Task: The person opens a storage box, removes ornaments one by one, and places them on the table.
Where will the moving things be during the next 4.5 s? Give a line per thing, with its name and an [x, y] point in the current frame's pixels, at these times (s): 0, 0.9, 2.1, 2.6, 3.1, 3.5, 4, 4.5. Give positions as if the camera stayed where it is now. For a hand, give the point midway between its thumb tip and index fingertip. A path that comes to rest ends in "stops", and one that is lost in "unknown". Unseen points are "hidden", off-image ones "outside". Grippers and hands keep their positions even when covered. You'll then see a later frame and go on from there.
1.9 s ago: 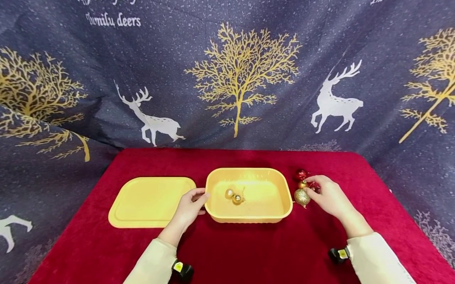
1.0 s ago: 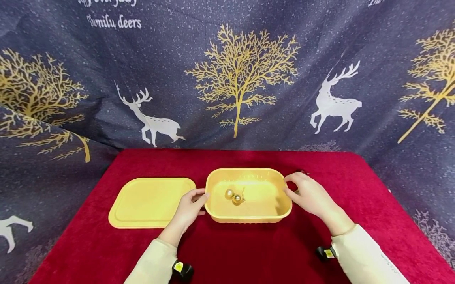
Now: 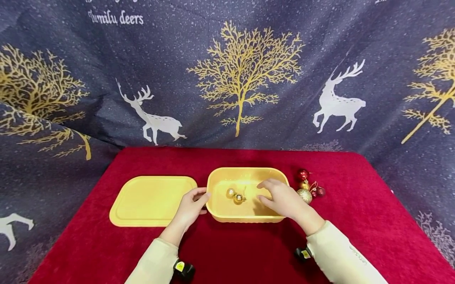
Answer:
small shiny gold ball ornament: [238, 199] [238, 198] [251, 192] [256, 189] [262, 189] [270, 188] [284, 186] [295, 186]
right hand: [258, 193] [240, 199] [246, 196] [252, 191] [258, 192] [264, 189] [279, 188] [290, 188]

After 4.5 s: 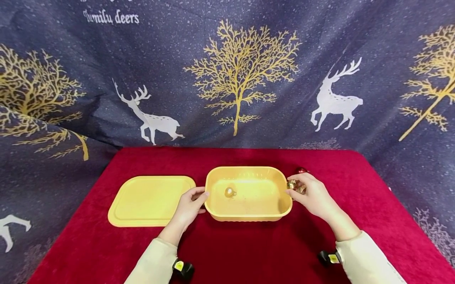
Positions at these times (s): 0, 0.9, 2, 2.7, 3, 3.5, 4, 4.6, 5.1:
small shiny gold ball ornament: [293, 185] [310, 179] [312, 183] stops
right hand: [288, 187] [308, 181] [317, 178] [314, 175] [304, 175] [285, 179] [268, 181] [248, 190] [235, 193]

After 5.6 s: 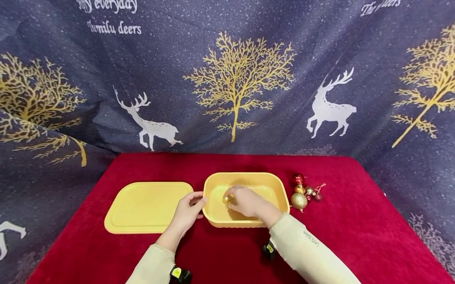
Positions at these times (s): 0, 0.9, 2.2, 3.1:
small pale gold ball ornament: [227, 199] [236, 200] [259, 191] [296, 188]
right hand: [226, 203] [233, 203] [256, 193] [294, 190]

